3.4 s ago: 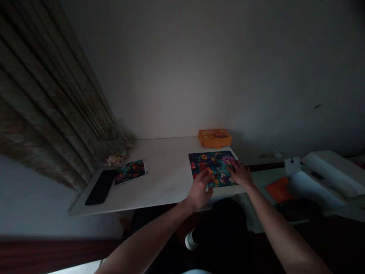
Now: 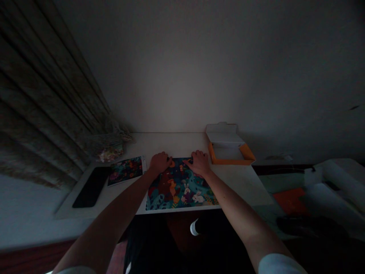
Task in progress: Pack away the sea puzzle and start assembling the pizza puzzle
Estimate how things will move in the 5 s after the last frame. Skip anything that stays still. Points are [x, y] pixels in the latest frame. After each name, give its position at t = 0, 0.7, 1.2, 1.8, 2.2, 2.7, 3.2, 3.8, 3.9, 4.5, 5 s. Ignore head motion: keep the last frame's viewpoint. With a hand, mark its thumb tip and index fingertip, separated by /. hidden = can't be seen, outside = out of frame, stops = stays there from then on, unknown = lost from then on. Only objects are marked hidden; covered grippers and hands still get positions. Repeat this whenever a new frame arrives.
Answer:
sea jigsaw puzzle: [180, 184] [186, 185] [186, 185] [183, 187] [181, 187] [179, 191] [178, 193] [178, 184] [178, 182] [178, 180] [177, 176]
left hand: [172, 157]/[167, 160] [208, 136]/[205, 144] [196, 147]/[196, 143] [179, 166]/[177, 156] [170, 164]/[172, 160] [168, 170]/[162, 169] [171, 167]/[170, 165] [163, 214]/[170, 184] [163, 218]/[170, 184] [160, 211]/[170, 193] [159, 183]/[161, 185]
right hand: [184, 159]/[192, 157] [216, 128]/[216, 141] [223, 147]/[223, 147] [203, 162]/[204, 158] [186, 173]/[194, 166] [188, 164]/[193, 168] [177, 196]/[180, 176] [182, 198]/[174, 186] [182, 195]/[174, 186] [186, 189]/[178, 181] [187, 176]/[180, 170]

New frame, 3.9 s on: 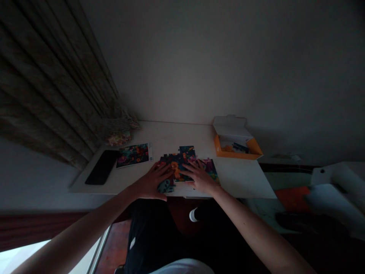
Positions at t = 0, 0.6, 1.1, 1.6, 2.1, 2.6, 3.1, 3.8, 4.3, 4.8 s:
sea jigsaw puzzle: [182, 170] [182, 168] [182, 165] [183, 164] [182, 164] [183, 165] [183, 166] [186, 161] [194, 167] [194, 167]
left hand: [166, 201]/[174, 171] [164, 194]/[174, 179] [164, 169]/[165, 171] [171, 173]/[176, 165] [177, 164]/[173, 154] [178, 154]/[169, 152] [178, 148]/[169, 154] [180, 130]/[175, 142] [195, 135]/[197, 139] [218, 132]/[222, 130]
right hand: [185, 183]/[178, 173] [189, 177]/[182, 169] [191, 166]/[185, 159] [194, 170]/[189, 158] [184, 169]/[191, 156] [184, 170]/[192, 150] [187, 162]/[191, 158] [190, 150]/[191, 149] [201, 142]/[196, 144] [220, 137]/[222, 138]

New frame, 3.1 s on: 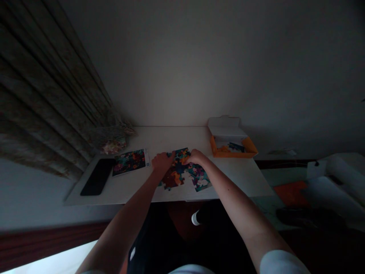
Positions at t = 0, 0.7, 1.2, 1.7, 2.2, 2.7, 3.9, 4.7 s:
sea jigsaw puzzle: [181, 170] [183, 164] [192, 169] [192, 169] [192, 169] [192, 169] [188, 170] [184, 172]
left hand: [174, 152]/[166, 158] [175, 134]/[170, 146] [190, 137]/[192, 142] [212, 133]/[216, 131] [166, 178]/[165, 165] [161, 178]/[160, 172] [187, 148]/[180, 148] [183, 144]/[178, 147]
right hand: [184, 165]/[188, 161] [185, 153]/[187, 152] [195, 145]/[192, 146] [214, 139]/[217, 139] [230, 141]/[232, 140] [224, 144]/[228, 144] [184, 171]/[196, 157] [182, 160]/[188, 164]

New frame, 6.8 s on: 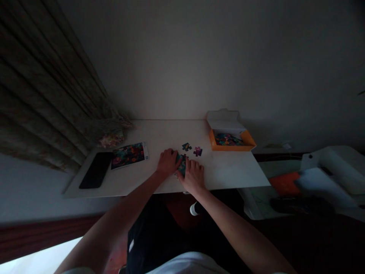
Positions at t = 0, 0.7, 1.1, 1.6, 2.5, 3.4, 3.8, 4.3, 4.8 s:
sea jigsaw puzzle: [181, 165] [182, 163] [181, 167] [180, 167] [183, 167] [186, 156] [187, 155] [183, 158] [182, 164]
left hand: [180, 159]/[177, 154] [180, 147]/[176, 151] [177, 161]/[173, 162] [179, 165]/[173, 163] [180, 161]/[176, 161] [203, 134]/[203, 131] [186, 152]/[188, 142] [182, 153]/[182, 151] [178, 170]/[180, 159]
right hand: [177, 169]/[185, 158] [179, 165]/[187, 160] [179, 172]/[187, 167] [174, 174]/[183, 168] [180, 176]/[185, 168] [242, 132]/[239, 130] [196, 156]/[195, 146] [191, 157]/[190, 154] [182, 171]/[185, 164]

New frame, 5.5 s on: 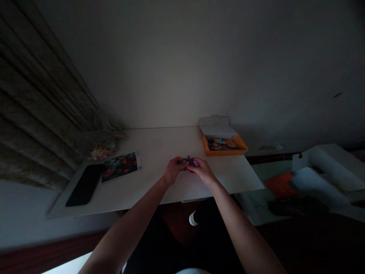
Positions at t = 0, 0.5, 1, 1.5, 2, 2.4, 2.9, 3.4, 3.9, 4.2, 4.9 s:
sea jigsaw puzzle: [189, 162] [221, 143] [221, 143] [221, 143] hidden hidden hidden hidden hidden hidden hidden
orange cardboard box: [223, 142] [223, 142] [221, 142] [225, 140] [224, 145] [218, 131] stops
folded puzzle picture sheet: [121, 166] [121, 166] [121, 166] [121, 166] [121, 166] [121, 166] [122, 167] [124, 164] [123, 167] [128, 165] [148, 156]
left hand: [190, 162]/[185, 163] [202, 139]/[201, 137] [215, 141]/[203, 131] [208, 132]/[210, 124] [182, 163]/[189, 161] [137, 159]/[143, 157] [142, 169]/[136, 158] [142, 170]/[146, 167] [142, 170]/[144, 168] [132, 165]/[141, 153] [129, 146]/[121, 133]
right hand: [185, 166]/[187, 164] [227, 140]/[230, 139] [223, 144]/[223, 144] [250, 141]/[245, 140] [218, 158]/[223, 147] [209, 139]/[214, 132] [194, 148]/[201, 141] [185, 154]/[187, 150] [186, 156]/[187, 152] [186, 159]/[187, 155] [184, 163]/[187, 158]

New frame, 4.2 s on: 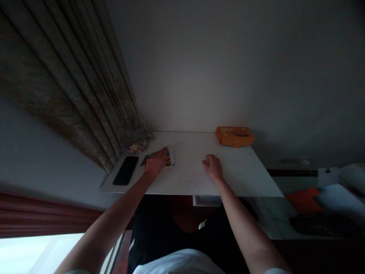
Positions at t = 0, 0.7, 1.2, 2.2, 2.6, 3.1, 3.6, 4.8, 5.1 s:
folded puzzle picture sheet: [158, 158] [176, 152] [183, 158] [157, 164] stops
clear plastic bag of puzzle pieces: [135, 142] [135, 142] [135, 142] [135, 142] [135, 142] [141, 141] [150, 140] [205, 167] [205, 167]
left hand: [161, 159]/[168, 150] [163, 142]/[157, 132] [171, 160]/[167, 155] [146, 166]/[145, 163] [136, 144]/[135, 134] unknown
right hand: [204, 160]/[205, 156] [205, 161]/[207, 157] [191, 169]/[190, 166] [188, 170]/[187, 167] [188, 169]/[187, 167] [189, 168]/[188, 165] [187, 166]/[188, 164] [217, 160]/[215, 162] [216, 163]/[216, 167]

